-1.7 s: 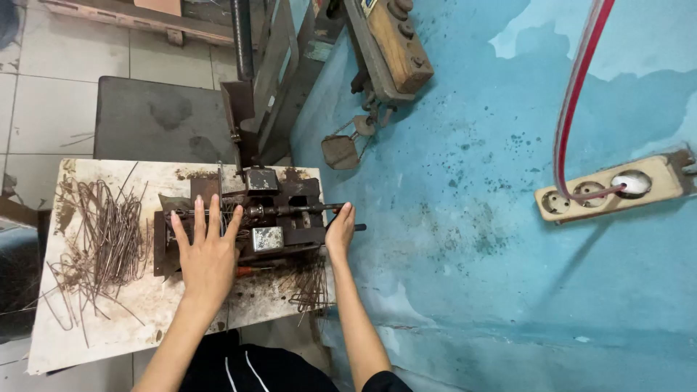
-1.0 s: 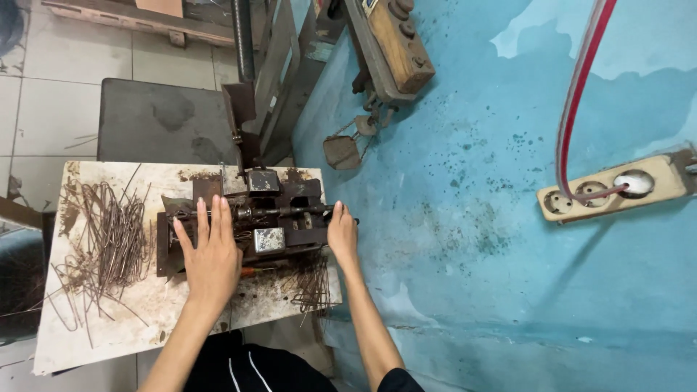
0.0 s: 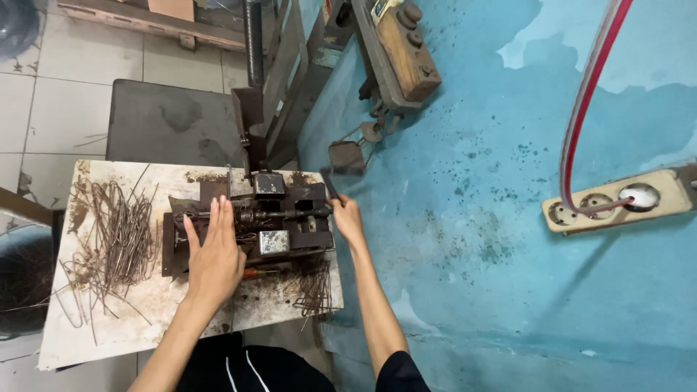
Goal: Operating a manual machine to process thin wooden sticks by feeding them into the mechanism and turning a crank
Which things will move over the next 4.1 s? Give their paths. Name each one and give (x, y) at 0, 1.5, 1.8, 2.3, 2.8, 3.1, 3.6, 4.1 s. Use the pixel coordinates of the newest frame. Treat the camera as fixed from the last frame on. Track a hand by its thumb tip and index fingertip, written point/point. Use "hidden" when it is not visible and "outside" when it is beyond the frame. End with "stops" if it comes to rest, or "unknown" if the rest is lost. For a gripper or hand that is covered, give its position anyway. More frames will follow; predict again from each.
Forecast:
metal crank handle: (331, 188) (332, 187) (350, 170) (342, 210) (345, 223) (342, 224) (342, 227) (345, 221)
hinged metal clamp lever: (254, 89) (254, 89) (254, 89) (254, 89) (254, 89) (253, 94) (266, 132) (280, 231)
left hand: (236, 252)/(228, 204) (237, 256)/(228, 206) (239, 254)/(228, 206) (232, 242)/(221, 206) (237, 225)/(227, 185) (251, 109)/(224, 89) (265, 132)/(253, 125) (305, 283)/(305, 268)
right hand: (331, 198)/(325, 197) (334, 200)/(334, 192) (338, 205)/(344, 185) (338, 202)/(333, 219) (344, 211)/(342, 211) (328, 214)/(332, 199) (328, 215)/(335, 201) (334, 223)/(332, 212)

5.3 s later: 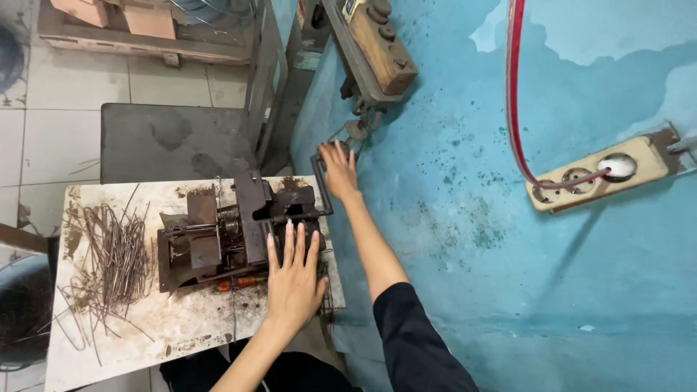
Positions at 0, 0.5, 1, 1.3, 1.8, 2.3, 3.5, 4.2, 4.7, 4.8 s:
metal crank handle: (321, 185) (336, 249) (340, 187) (326, 202) (343, 248) (328, 176) (341, 186) (332, 245) (352, 198) (343, 186)
left hand: (326, 277)/(316, 232) (325, 278)/(316, 235) (302, 272)/(319, 236) (302, 267)/(317, 233) (299, 268)/(315, 231) (305, 275)/(320, 224) (321, 280)/(318, 228) (322, 273)/(314, 231) stops
right hand: (337, 172)/(319, 144) (350, 282)/(345, 272) (342, 159)/(359, 138) (316, 203)/(323, 181) (371, 272)/(368, 273) (336, 159)/(344, 123) (364, 163)/(377, 139) (349, 269)/(344, 265) (376, 174)/(386, 178) (375, 169)/(374, 156)

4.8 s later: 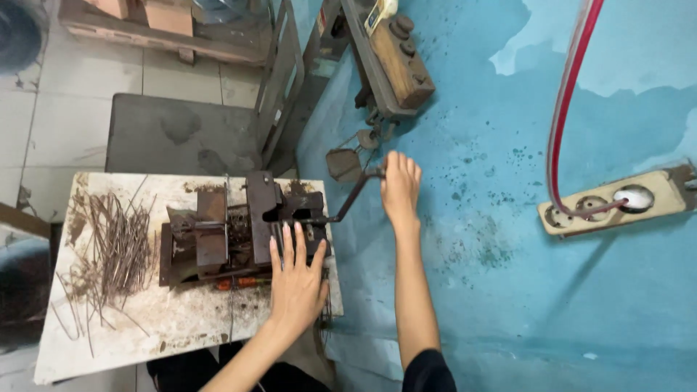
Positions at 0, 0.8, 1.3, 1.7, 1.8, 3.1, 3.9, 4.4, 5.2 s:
metal crank handle: (353, 196) (333, 236) (336, 236) (336, 236) (336, 236) (345, 243) (342, 225) (340, 232) (340, 232)
hinged metal clamp lever: (274, 226) (277, 230) (274, 231) (271, 135) (258, 111) (248, 107) stops
left hand: (326, 281)/(324, 239) (326, 274)/(323, 244) (225, 255)/(229, 234) (241, 279)/(247, 256) (259, 295)/(273, 274) (293, 232)/(288, 207) (286, 240)/(288, 209) (231, 239)/(231, 229) (234, 236)/(235, 220)
right hand: (385, 181)/(386, 169) (334, 270)/(336, 247) (268, 294)/(274, 272) (261, 128)/(267, 116) (250, 99)/(257, 89) (341, 210)/(329, 231) (354, 210)/(341, 218) (279, 224)/(283, 217) (272, 230)/(271, 228)

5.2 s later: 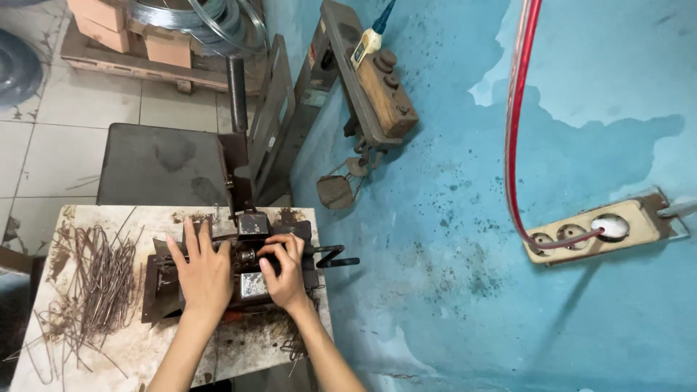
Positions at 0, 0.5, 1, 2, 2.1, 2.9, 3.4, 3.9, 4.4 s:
thin bent stick: hidden hidden hidden hidden hidden hidden (112, 350) (112, 348) (149, 299)
left hand: (224, 264)/(226, 248) (230, 257)/(230, 220) (187, 265)/(200, 249) (87, 318)/(83, 302) (81, 320)/(75, 305) (94, 331)/(87, 328) (93, 334)/(86, 330) (100, 331)/(94, 328) (116, 284)/(119, 275)
right hand: (261, 259)/(261, 257) (269, 256)/(262, 258) (219, 289)/(216, 262) (150, 307)/(160, 276) (142, 308)/(145, 280) (110, 345)/(105, 334) (110, 339)/(114, 333) (108, 338)/(113, 343) (154, 331)/(155, 336)

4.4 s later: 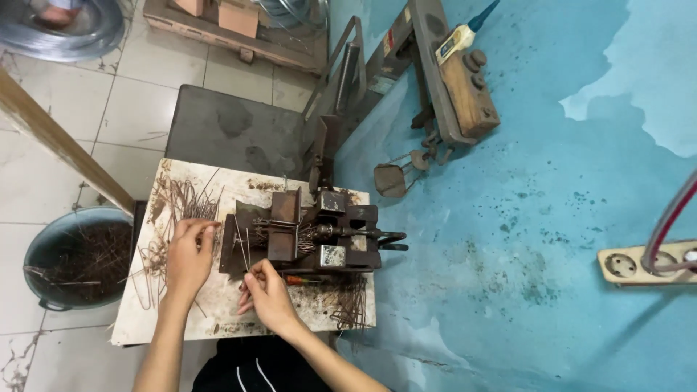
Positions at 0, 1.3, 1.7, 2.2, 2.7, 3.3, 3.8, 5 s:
metal crank handle: (392, 240) (392, 240) (392, 240) (392, 240) (392, 240) (392, 240) (393, 240) (380, 215)
thin bent stick: (244, 248) (306, 226) (297, 226) (300, 226) (298, 226) (303, 227) hidden hidden
left hand: (214, 230)/(214, 223) (267, 233)/(269, 222) (264, 244)/(270, 235) (271, 243)/(290, 212) (276, 241)/(290, 213) (311, 245)/(287, 213) (294, 256)/(303, 227) (300, 253)/(295, 216)
right hand: (247, 276)/(246, 280) (344, 229)/(344, 236) (326, 229)/(329, 233) (318, 230)/(323, 228) (306, 249)/(308, 256) (308, 282)/(305, 256) (401, 232)/(402, 232) (387, 222)/(384, 220)

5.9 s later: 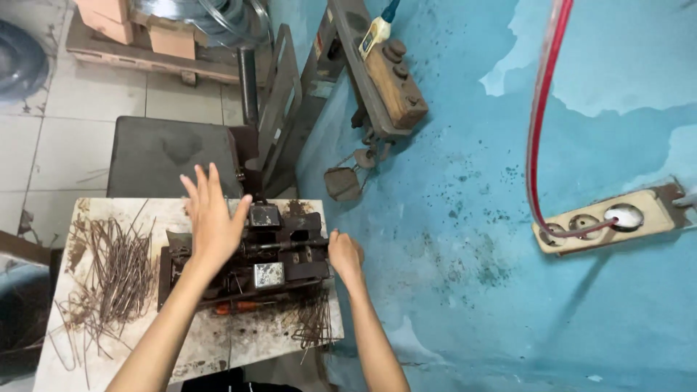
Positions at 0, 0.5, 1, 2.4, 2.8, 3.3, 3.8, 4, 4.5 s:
metal crank handle: (343, 246) (340, 239) (339, 245) (333, 241) (342, 274) (336, 202) (328, 241) (331, 235) (329, 244)
hinged metal clamp lever: (249, 127) (261, 156) (272, 257) (269, 250) stops
left hand: (249, 198)/(211, 164) (279, 160)/(243, 131) (309, 342)/(308, 329) (328, 314)/(326, 284) (327, 313)/(323, 285) (330, 316)/(324, 285) (324, 310)/(318, 286) (324, 309)/(320, 289) (321, 310)/(313, 289)
right hand: (335, 230)/(332, 244) (333, 232)/(334, 230) (329, 248)/(331, 242) (326, 252)/(324, 237) (365, 299)/(365, 298) (346, 191)/(366, 158) (324, 277)/(324, 271) (342, 260)/(347, 248) (332, 261)/(329, 244)

